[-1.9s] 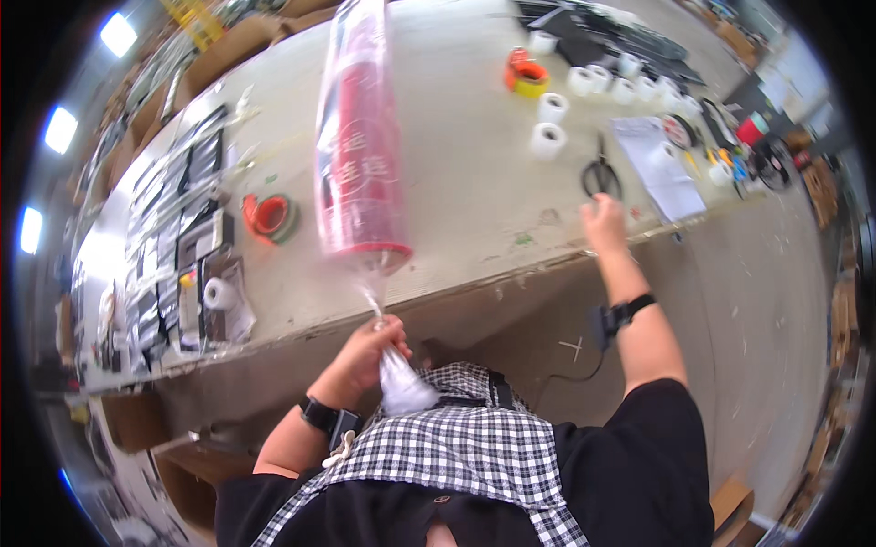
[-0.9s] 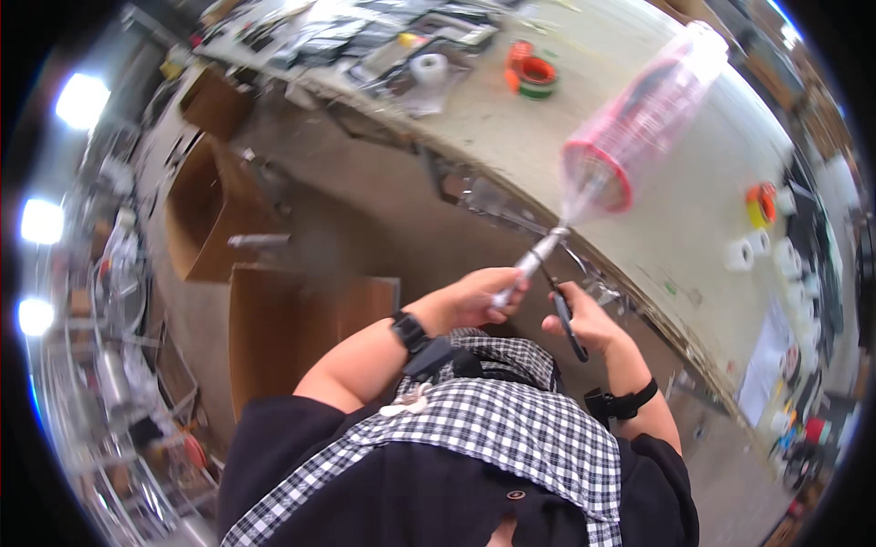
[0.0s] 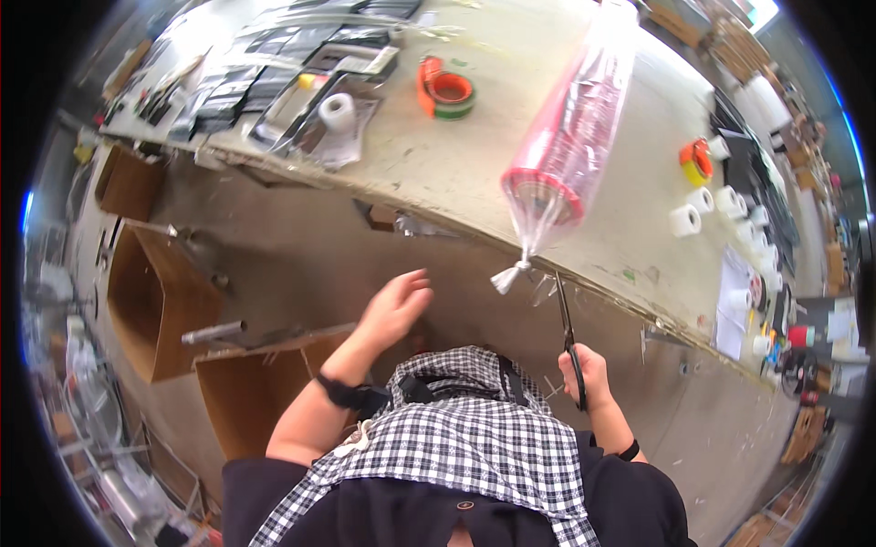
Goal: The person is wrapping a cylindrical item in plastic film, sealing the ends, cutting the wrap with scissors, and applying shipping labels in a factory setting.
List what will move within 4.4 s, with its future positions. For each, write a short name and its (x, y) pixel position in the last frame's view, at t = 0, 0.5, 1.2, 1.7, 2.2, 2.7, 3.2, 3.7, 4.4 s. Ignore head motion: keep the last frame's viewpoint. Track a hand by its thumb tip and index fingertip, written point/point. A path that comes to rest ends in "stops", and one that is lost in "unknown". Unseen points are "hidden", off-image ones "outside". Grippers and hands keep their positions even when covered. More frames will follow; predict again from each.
red rolled mat in clear plastic sleeve: (575, 120) (581, 117) (601, 129) (595, 130) (610, 135) (615, 135) (595, 120) (588, 111) (599, 110)
black scissors: (571, 345) (560, 338) (576, 306) (579, 329) (580, 311) (575, 298) (654, 279) hidden hidden
left hand: (426, 293)/(421, 273) (506, 263)/(499, 287) (529, 281)/(515, 295) (534, 292)/(521, 300) (546, 294)/(531, 298) (549, 296)/(534, 301) (478, 277)/(475, 271) (356, 177)/(355, 162) (355, 171)/(348, 173)
right hand: (551, 356)/(564, 368) (544, 335)/(551, 361) (568, 292)/(562, 331) (581, 322)/(566, 359) (584, 296)/(567, 333) (583, 276)/(562, 315) (648, 285)/(661, 296) (614, 185)/(617, 180) (349, 131)/(347, 100)

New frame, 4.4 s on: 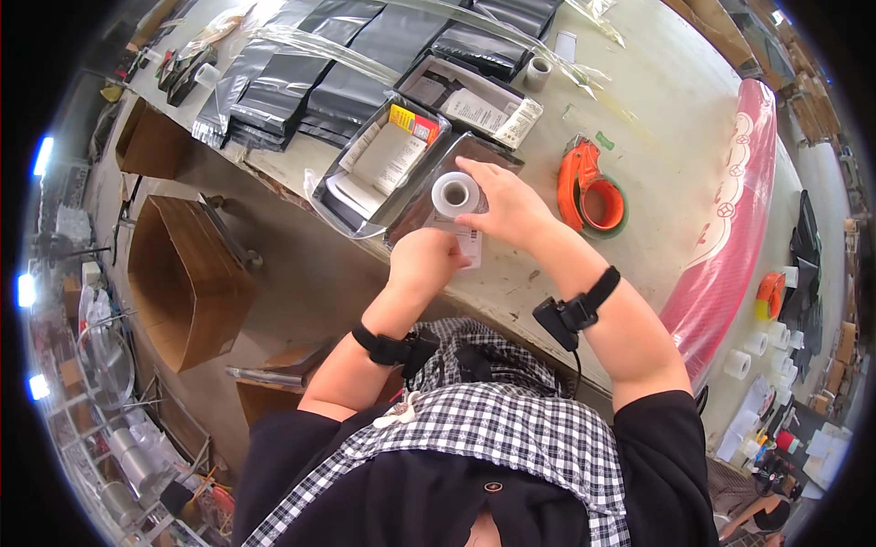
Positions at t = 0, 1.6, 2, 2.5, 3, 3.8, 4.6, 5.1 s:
large white shipping label: (458, 243) (725, 369) (721, 370) (706, 365) (701, 376) (750, 379) (666, 318) (614, 281)
translucent label backing sheet: hidden hidden hidden hidden (592, 324) (662, 329) (539, 288) (548, 284)
left hand: (460, 262)/(450, 262) (671, 372)/(669, 367) (673, 377)/(670, 372) (674, 387)/(673, 380) (543, 344)/(541, 340) (626, 339)/(629, 336) (505, 272)/(508, 276) (525, 298)/(520, 279)
right hand: (462, 216)/(462, 165) (708, 375)/(716, 354) (706, 375)/(716, 352) (675, 397)/(692, 374) (718, 386)/(713, 384) (747, 394)/(750, 381) (667, 332)/(664, 319) (598, 309)/(603, 304)

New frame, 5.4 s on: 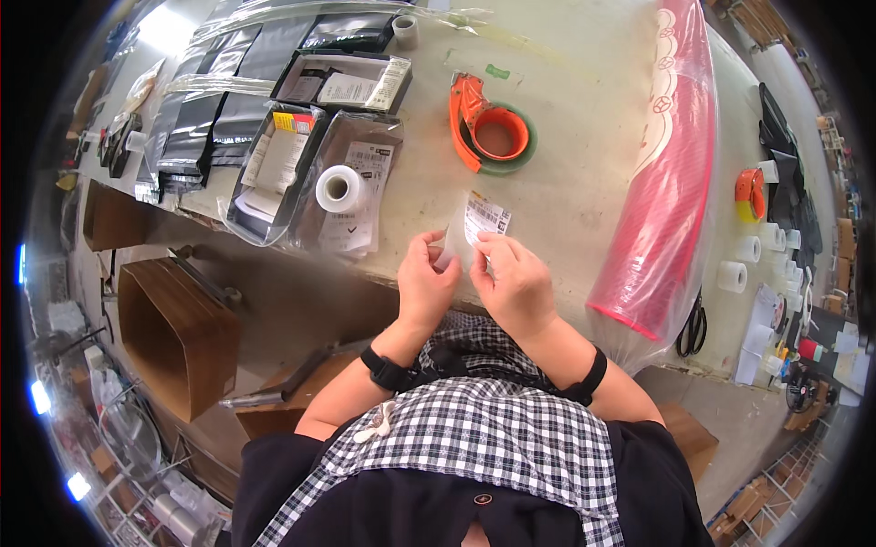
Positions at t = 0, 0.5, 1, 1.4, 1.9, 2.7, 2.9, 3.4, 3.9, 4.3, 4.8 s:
large white shipping label: (486, 223) (475, 229) (449, 235) (471, 279) (449, 272) (475, 218) (477, 220) (481, 211) stops
left hand: (457, 257)/(439, 237) (460, 261)/(447, 244) (441, 256)/(450, 246) (458, 275)/(465, 258) (425, 277)/(421, 255) (474, 170)/(479, 152) (465, 182)/(473, 158) (348, 108)/(350, 82) (319, 93)/(323, 80) (308, 105)/(305, 85) (308, 111)/(303, 94)
right hand: (482, 255)/(485, 248) (457, 267)/(460, 261) (455, 295)/(453, 279) (484, 250)/(477, 243) (467, 247)/(467, 233) (501, 190)/(532, 178) (517, 199)/(546, 188) (514, 240)/(525, 231) (537, 250)/(547, 243) (535, 248)/(544, 241) (527, 246)/(536, 239)

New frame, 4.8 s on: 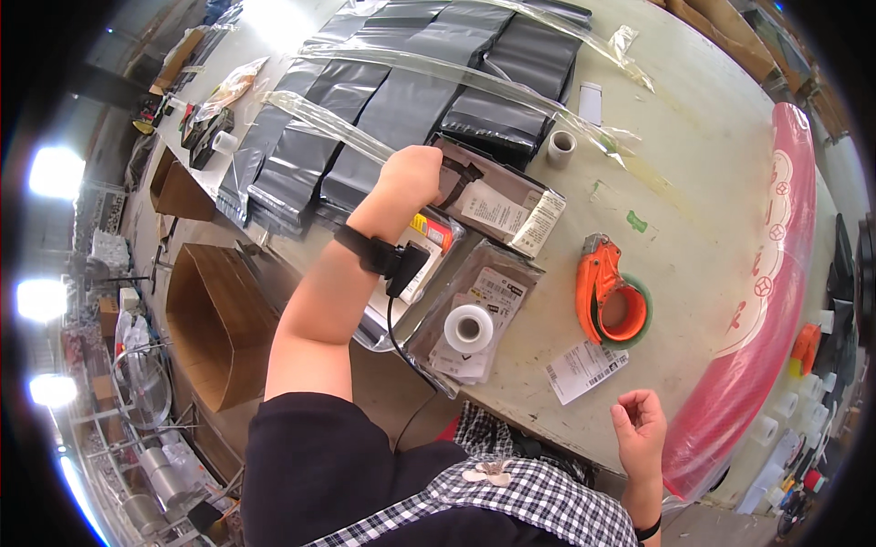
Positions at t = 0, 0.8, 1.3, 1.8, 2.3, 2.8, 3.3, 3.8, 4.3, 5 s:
red rolled mat in clear plastic sleeve: (766, 308) (766, 308) (766, 308) (766, 308) (768, 349) stops
small black-and-white sticker: hidden (440, 180) (516, 315) (536, 439) (602, 472) (682, 480) (672, 471) (669, 462) (673, 461) (666, 511)
left hand: (432, 196)/(429, 175) (414, 162)/(413, 161) (487, 343)/(482, 343) (513, 454)/(510, 454) (577, 487)/(574, 487) (645, 515)/(652, 515) (630, 495)/(631, 486) (631, 484)/(631, 475) (634, 487)/(633, 478) (663, 515)/(663, 509)
right hand: (614, 408)/(623, 402) (608, 409)/(618, 401) (588, 425)/(589, 398) (619, 436)/(633, 391) (740, 397)/(741, 377) (660, 469)/(654, 461) (652, 469)/(654, 463) (651, 465)/(653, 458) (655, 464)/(657, 456) (665, 517)/(676, 508)

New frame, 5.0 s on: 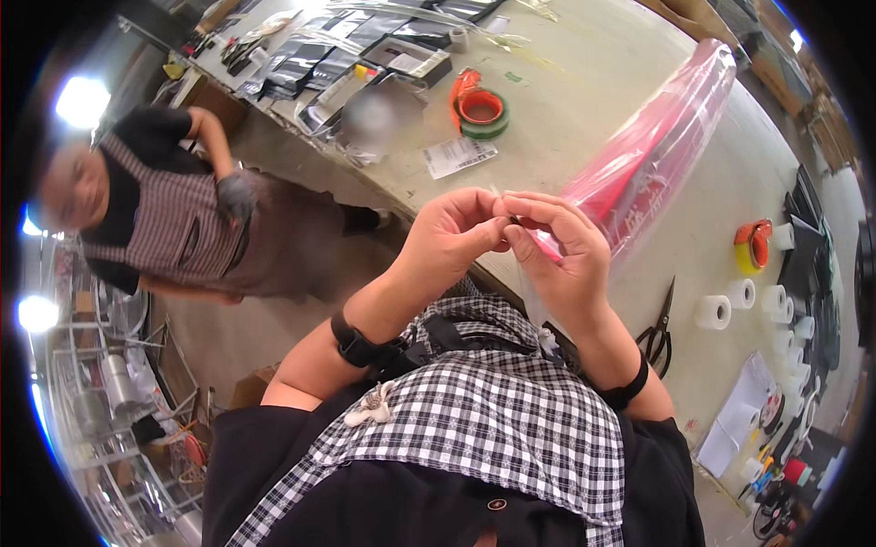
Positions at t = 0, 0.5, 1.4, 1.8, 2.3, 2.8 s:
small black-and-white sticker: (506, 212) (532, 180) (572, 170) (575, 175) (766, 168) hidden
small white sticker backing: hidden hidden hidden hidden (623, 273) (573, 272)
left hand: (505, 221)/(508, 221) (532, 196)/(531, 191) (556, 203)/(555, 195) (563, 206)/(567, 195) (575, 263)/(589, 257) (539, 240)/(542, 236)
right hand: (512, 231)/(516, 202) (543, 206)/(546, 193) (571, 210)/(575, 198) (587, 204)/(587, 203) (752, 180)/(756, 183) (665, 95)/(693, 103)

